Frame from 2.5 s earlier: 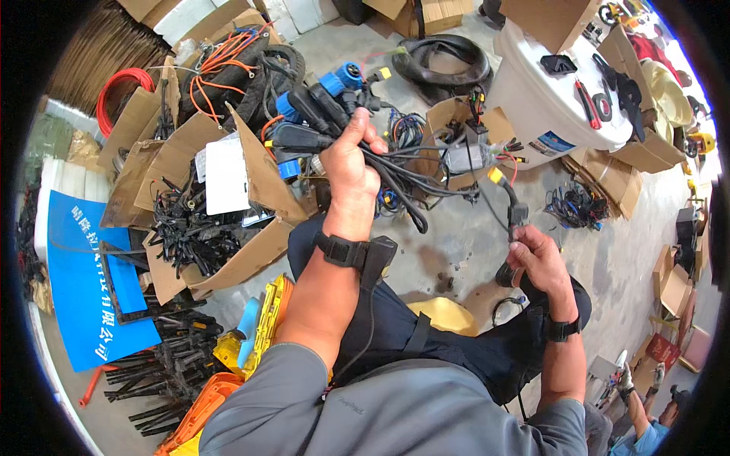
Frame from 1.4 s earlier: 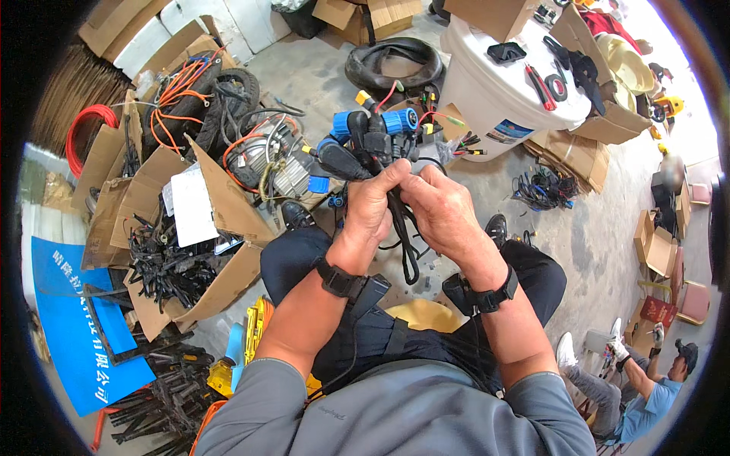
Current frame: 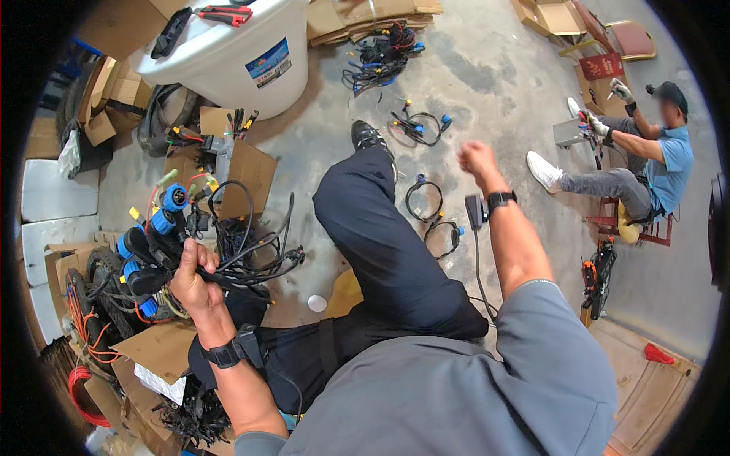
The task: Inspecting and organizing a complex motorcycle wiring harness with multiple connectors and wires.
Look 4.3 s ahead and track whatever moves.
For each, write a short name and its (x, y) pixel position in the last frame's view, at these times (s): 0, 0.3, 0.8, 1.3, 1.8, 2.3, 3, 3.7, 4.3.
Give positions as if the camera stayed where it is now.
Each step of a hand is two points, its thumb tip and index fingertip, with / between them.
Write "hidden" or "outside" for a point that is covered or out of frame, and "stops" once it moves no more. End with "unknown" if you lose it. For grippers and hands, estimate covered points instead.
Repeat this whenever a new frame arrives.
bundle of black cables with blue and yellow connectors: (177, 253) (204, 229) (215, 213) (168, 251) (162, 265) (167, 270) (170, 264) (181, 234) (165, 248)
coiled black cable with blue connector: (406, 129) (406, 129) (403, 132) (379, 90) (262, 210) (229, 255) (233, 205) (236, 184) (211, 193)
left hand: (183, 240)/(196, 257) (220, 223)/(227, 243) (240, 214)/(233, 213) (185, 240)/(198, 252) (188, 258)/(188, 255) (193, 260)/(185, 253) (193, 256)/(189, 249) (194, 224)/(206, 220) (175, 230)/(185, 222)
right hand: (459, 146)/(455, 148) (429, 206)/(434, 193) (402, 145)/(403, 129) (398, 88)/(401, 100) (250, 202)/(274, 192) (203, 255)/(205, 238) (235, 196)/(245, 166) (222, 162)/(218, 146) (247, 169)/(230, 150)

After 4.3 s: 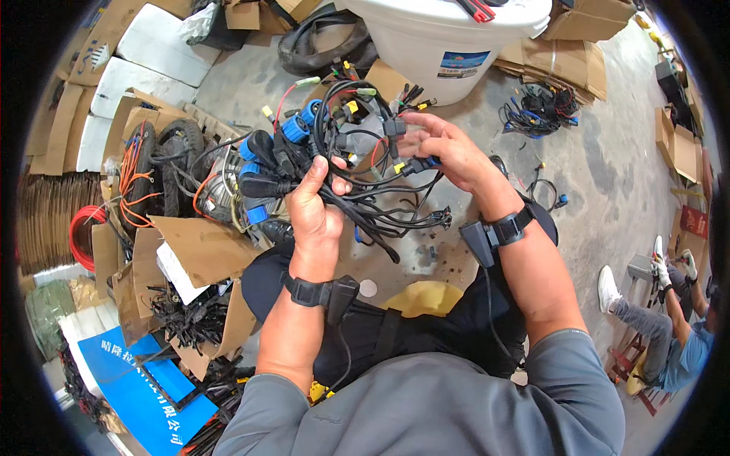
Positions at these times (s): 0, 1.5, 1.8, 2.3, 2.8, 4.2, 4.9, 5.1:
bundle of black cables with blue and yellow connectors: (294, 169) (300, 166) (305, 167) (311, 165) stops
coiled black cable with blue connector: (363, 146) (379, 139) (376, 142) (386, 150) (383, 149) (379, 151) (384, 145) (385, 147)
left hand: (318, 159)/(331, 158) (324, 158)/(334, 157) (338, 163)/(342, 160) (353, 172)/(346, 167) (352, 173)/(344, 168) (341, 171)/(344, 168) (349, 171)/(352, 168) (351, 173)/(353, 167)
right hand: (419, 150)/(403, 120) (420, 151)/(417, 144) (409, 158)/(408, 151) (402, 164)/(426, 166) (396, 170)/(404, 173) (401, 154)/(397, 151) (406, 155)/(406, 152) (396, 155)/(401, 128)

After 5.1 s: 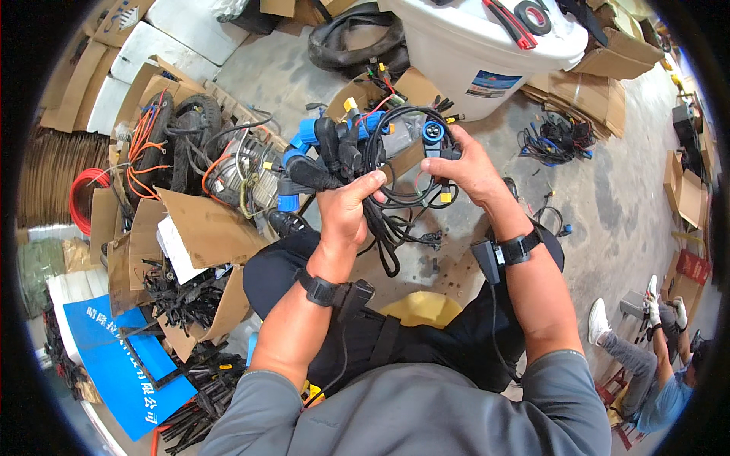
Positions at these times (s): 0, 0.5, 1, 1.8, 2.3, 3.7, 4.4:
bundle of black cables with blue and yellow connectors: (336, 160) (340, 164) (324, 161) (350, 168) (363, 170) (309, 198) (311, 197)
coiled black cable with blue connector: (413, 154) (415, 157) (413, 156) (417, 171) (423, 182) (442, 122) (416, 155)
left hand: (376, 174)/(378, 169) (382, 176)/(377, 167) (357, 159)/(356, 154) (392, 178)/(385, 173) (403, 183)/(395, 178) (338, 213)/(337, 204) (345, 215)/(345, 212)
right hand: (424, 163)/(429, 138) (417, 171)/(435, 121) (420, 178)/(422, 130) (414, 190)/(431, 162) (415, 186)/(413, 173) (508, 143)/(498, 144) (444, 171)/(448, 147)

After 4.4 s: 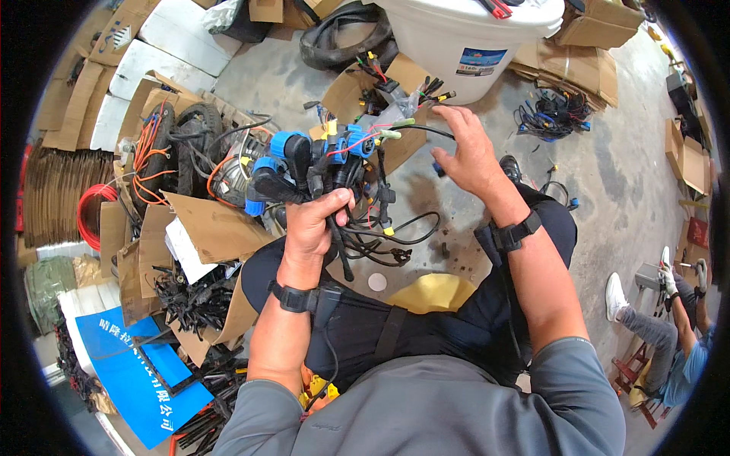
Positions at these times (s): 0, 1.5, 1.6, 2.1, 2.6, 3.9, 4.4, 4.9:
bundle of black cables with blue and yellow connectors: (310, 179) (324, 172) (328, 171) (324, 172) (318, 168) (321, 186) (302, 177) (314, 164)
coiled black cable with blue connector: (408, 131) (422, 158) (426, 158) (428, 162) (431, 146) (433, 215) (453, 180) (441, 129)
left hand: (345, 194)/(345, 191) (362, 183)/(364, 183) (365, 185)/(369, 185) (358, 183)/(365, 183) (348, 181)/(358, 184) (353, 222)/(359, 200) (331, 196)/(338, 190) (346, 171)/(348, 175)
right hand: (438, 144)/(438, 120) (401, 170)/(394, 154) (397, 171)/(393, 161) (406, 167)/(404, 144) (417, 140)/(426, 146) (414, 180)/(413, 187) (462, 112)/(463, 114) (438, 166)/(421, 158)

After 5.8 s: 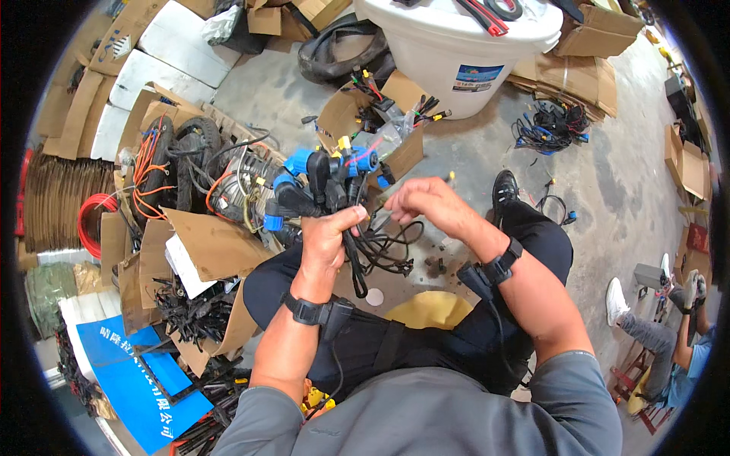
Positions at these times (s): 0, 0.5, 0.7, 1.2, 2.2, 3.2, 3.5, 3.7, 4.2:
bundle of black cables with blue and yellow connectors: (327, 192) (354, 213) (334, 200) (337, 192) (338, 192) (269, 212) (253, 218) (258, 215) (268, 207)
coiled black cable with blue connector: (386, 199) (422, 170) (450, 187) (382, 185) hidden hidden hidden hidden hidden
left hand: (359, 210)/(354, 203) (385, 244)/(382, 227) (368, 215)/(367, 210) (371, 198)/(367, 197) (372, 209)/(369, 194) (280, 235)/(289, 252) (269, 224)/(277, 240) (283, 216)/(289, 227) (292, 204)/(298, 208)
right hand: (401, 197)/(395, 210) (432, 132)/(419, 138) (454, 123)/(440, 127) (379, 202)/(380, 199) (371, 205)/(380, 207) (433, 186)/(433, 181) (515, 119)/(510, 117) (463, 127)/(460, 118) (408, 201)/(407, 198)

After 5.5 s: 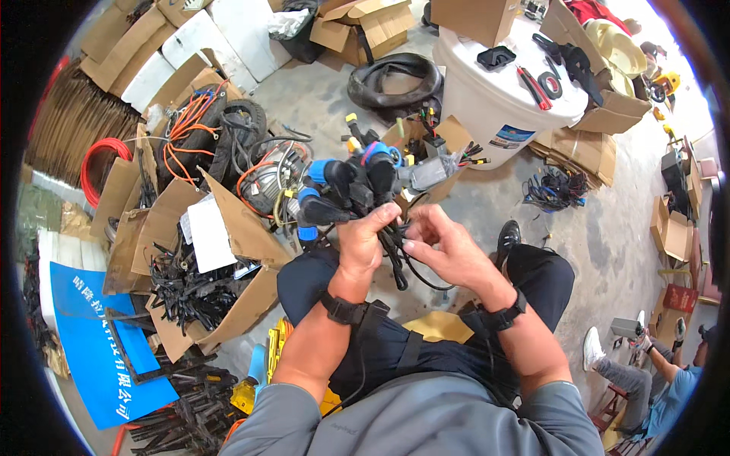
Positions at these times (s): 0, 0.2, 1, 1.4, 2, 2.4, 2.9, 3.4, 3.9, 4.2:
bundle of black cables with blue and yellow connectors: (356, 194) (373, 196) (363, 193) (364, 191) (364, 189) (351, 188) (340, 187) (366, 189) (384, 185) (403, 191)
left hand: (391, 205)/(389, 199) (405, 212)/(400, 204) (392, 206)/(396, 201) (394, 204)/(394, 191) (393, 204)/(396, 199) (383, 205)/(386, 195) (369, 205)/(375, 199) (386, 212)/(395, 212) (394, 198)/(388, 216) (413, 206)/(406, 211)
right hand: (412, 245)/(415, 217) (416, 216)/(413, 197) (428, 212)/(418, 189) (444, 202)/(430, 184) (415, 237)/(401, 211) (392, 259)/(402, 206) (378, 257)/(379, 244) (383, 263)/(383, 252) (466, 232)/(463, 211) (549, 273)/(546, 273)

